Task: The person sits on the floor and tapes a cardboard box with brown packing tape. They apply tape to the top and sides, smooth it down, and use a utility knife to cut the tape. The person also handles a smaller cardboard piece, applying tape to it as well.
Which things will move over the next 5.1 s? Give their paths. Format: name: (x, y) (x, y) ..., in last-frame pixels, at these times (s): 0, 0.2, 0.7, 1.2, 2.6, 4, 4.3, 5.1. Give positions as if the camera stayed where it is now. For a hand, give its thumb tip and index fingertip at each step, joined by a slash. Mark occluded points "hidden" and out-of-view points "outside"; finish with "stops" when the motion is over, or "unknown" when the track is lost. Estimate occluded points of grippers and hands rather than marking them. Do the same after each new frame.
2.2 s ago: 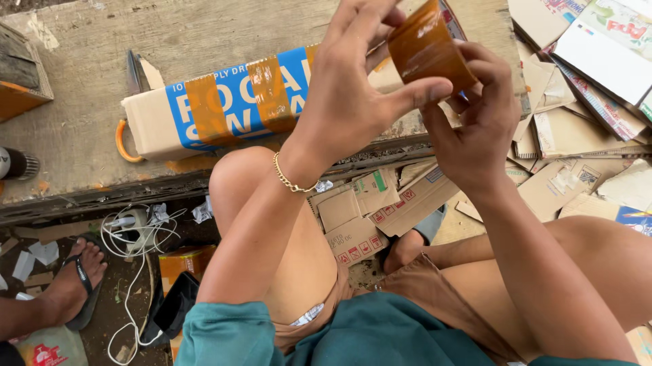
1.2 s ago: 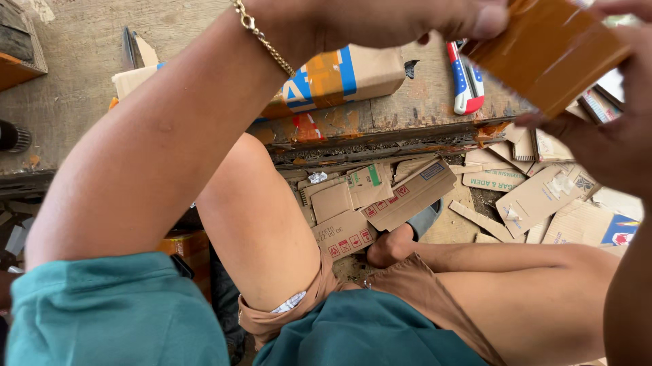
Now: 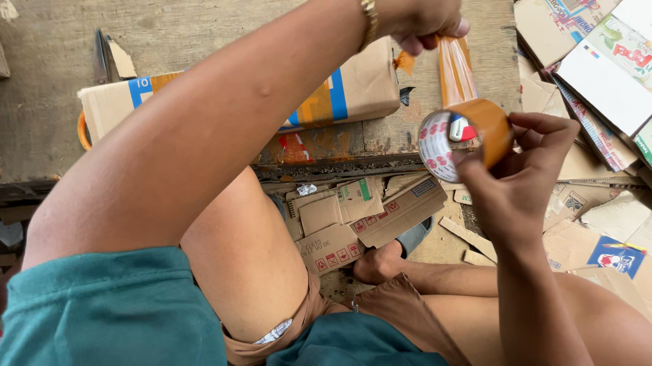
roll of brown packing tape: (466, 140) (452, 121) (435, 120) (420, 119) (404, 129) (515, 99) (458, 105) (408, 105)
left hand: (474, 25)/(442, 44) (470, 27)/(441, 40) (453, 35)/(426, 43) (434, 36)/(411, 41) (406, 21)/(390, 15) (440, 81)/(474, 52) (395, 78)/(435, 29) (356, 59)/(384, 25)
right hand: (465, 149)/(506, 120) (477, 110)/(474, 104) (457, 100)/(444, 96) (441, 96)/(427, 98) (444, 106)/(430, 88) (558, 78)/(578, 55) (464, 102)/(504, 60) (397, 114)/(435, 67)

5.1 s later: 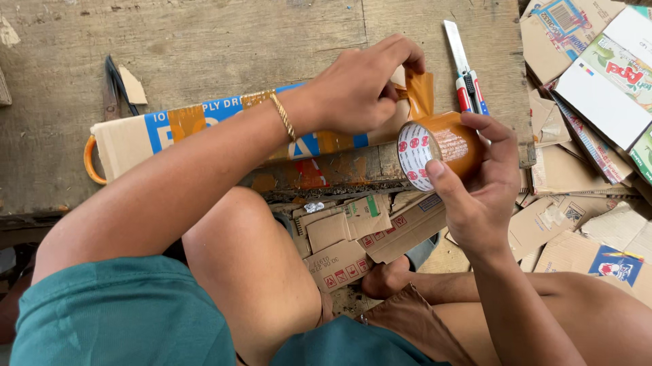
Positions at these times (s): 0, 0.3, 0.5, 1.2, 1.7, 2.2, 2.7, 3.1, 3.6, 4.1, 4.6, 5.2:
roll of brown packing tape: (440, 150) (450, 177) (477, 179) (416, 108) (405, 112) (404, 110) (408, 115) (415, 182) (390, 195) (415, 142) (404, 177) (420, 130)
long cardboard box with blue print: (247, 124) (247, 124) (251, 131) (233, 134) (235, 131) (235, 131) (236, 134) (242, 134) (250, 137) (257, 117) (261, 108) (257, 115)
left hand: (386, 103)/(415, 74) (392, 84)/(408, 72) (391, 91)/(400, 81) (347, 125)/(373, 110) (348, 61)/(356, 47) (384, 65)/(366, 62) (368, 140)/(386, 50) (369, 155)/(385, 66) (368, 156)/(402, 96) (377, 98)/(382, 74) (352, 149)/(377, 60) (372, 139)/(365, 73)
right hand: (434, 162)/(470, 119) (436, 192)/(489, 134) (467, 199)/(534, 141) (419, 85)/(434, 66) (405, 90)/(419, 71) (402, 88)/(416, 70) (432, 93)/(445, 70) (420, 148)/(420, 165) (402, 174)/(396, 182) (421, 158)/(415, 152) (420, 167)/(406, 175) (431, 150)/(421, 146)

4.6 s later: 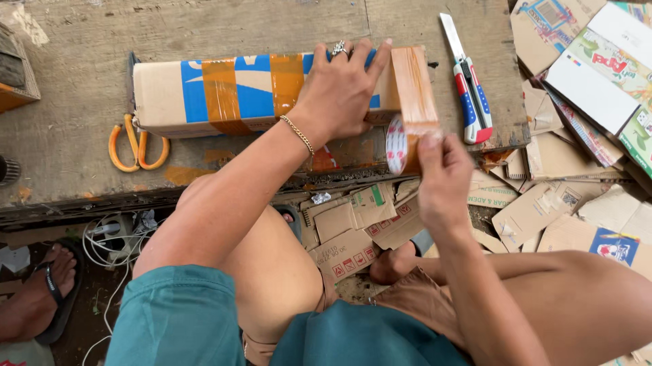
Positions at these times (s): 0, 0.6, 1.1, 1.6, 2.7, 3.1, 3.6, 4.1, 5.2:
roll of brown packing tape: (413, 145) (427, 96) (421, 140) (432, 138) (408, 175) (434, 129) (433, 175) (436, 192) (406, 197)
long cardboard box with blue print: (277, 91) (274, 97) (278, 84) (280, 117) (277, 100) (281, 115) (280, 111) (285, 135) (292, 105)
left hand: (362, 127)/(385, 40) (381, 114)/(374, 54) (382, 120)/(381, 32) (400, 118)/(380, 65) (384, 143)/(384, 64) (387, 146)/(393, 62) (384, 143)/(389, 62) (394, 160)/(383, 107) (384, 151)/(400, 67)
right hand: (428, 134)/(414, 144) (438, 113)/(428, 112) (444, 121)/(427, 133) (449, 147)/(432, 145) (426, 162)/(412, 166) (454, 142)/(444, 139) (448, 164)/(438, 167) (454, 187)/(445, 191) (424, 190)/(412, 193)

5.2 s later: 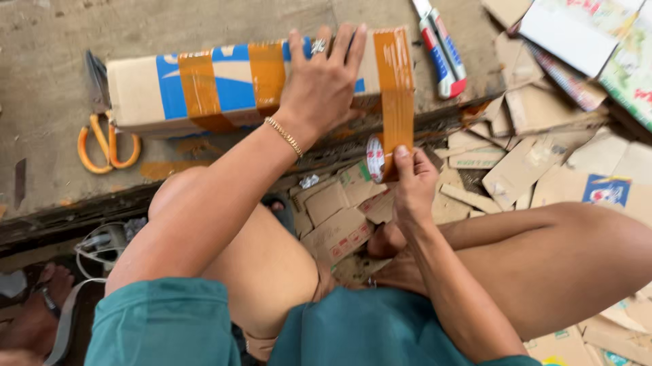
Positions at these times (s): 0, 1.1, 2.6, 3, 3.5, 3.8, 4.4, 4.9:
roll of brown packing tape: (388, 159) (403, 170) (384, 180) (373, 187) (360, 209) (333, 204) (306, 120) (334, 71)
long cardboard box with blue print: (260, 79) (257, 81) (257, 81) (248, 80) (278, 60) (258, 36) (229, 37) (229, 37)
red, white and blue utility knife: (440, 43) (529, 29) (287, 41) stops
left hand: (359, 115)/(361, 22) (410, 149)/(410, 149) (406, 169)/(405, 171) (394, 185)/(396, 194) (386, 217)/(387, 217) (368, 211)/(362, 178) (314, 112)/(268, 81) (314, 35)/(295, 18)
right hand: (404, 148)/(394, 154) (559, 64)/(562, 16) (448, 32)/(446, 2) (355, 117)/(344, 41) (396, 39)/outside (349, 11)/outside (381, 109)/(356, 89) (375, 61)/(365, 41)

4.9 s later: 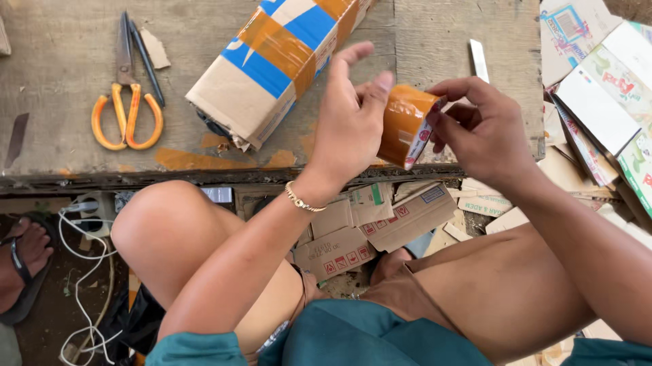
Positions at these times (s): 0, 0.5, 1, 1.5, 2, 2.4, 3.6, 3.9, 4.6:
roll of brown packing tape: (410, 126) (488, 90) (443, 104) (439, 101) (439, 101) hidden hidden hidden hidden
long cardboard box with blue print: (290, 46) (301, 36) (338, 64) (381, 95) (388, 130) (392, 130) (427, 120) (434, 123) (344, 147)
left hand: (390, 76)/(371, 50) (290, 110)/(229, 31) (370, 107)/(267, 32) (381, 78)/(332, 75) (338, 114)/(334, 108) (337, 89)/(357, 99) (360, 89)/(386, 97) (357, 95)/(381, 100) (357, 107)/(339, 109)
right hand: (438, 111)/(433, 88) (516, 76)/(514, 63) (476, 97)/(482, 78) (474, 101)/(494, 75) (404, 151)/(428, 124) (413, 167)/(389, 116) (479, 142)/(412, 98) (509, 133)/(416, 112) (373, 161)/(408, 125)

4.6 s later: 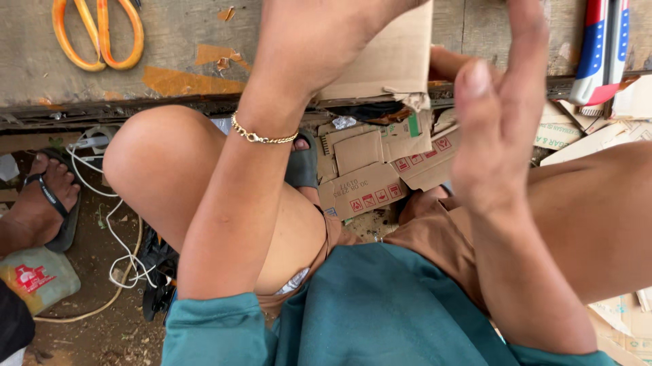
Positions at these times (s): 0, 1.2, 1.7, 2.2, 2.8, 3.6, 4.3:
long cardboard box with blue print: (387, 51) (425, 64) stops
left hand: outside (336, 37)/(337, 25) (395, 125)/(389, 100) (396, 119)/(390, 97) (401, 116)/(388, 98) (402, 113)/(388, 99) (403, 106)/(393, 99)
right hand: (442, 66)/(502, 1) (490, 86)/(489, 86) (450, 125)/(457, 107) (435, 124)/(436, 110) (430, 119)/(438, 102) (436, 121)/(439, 105) (436, 119)/(435, 105)

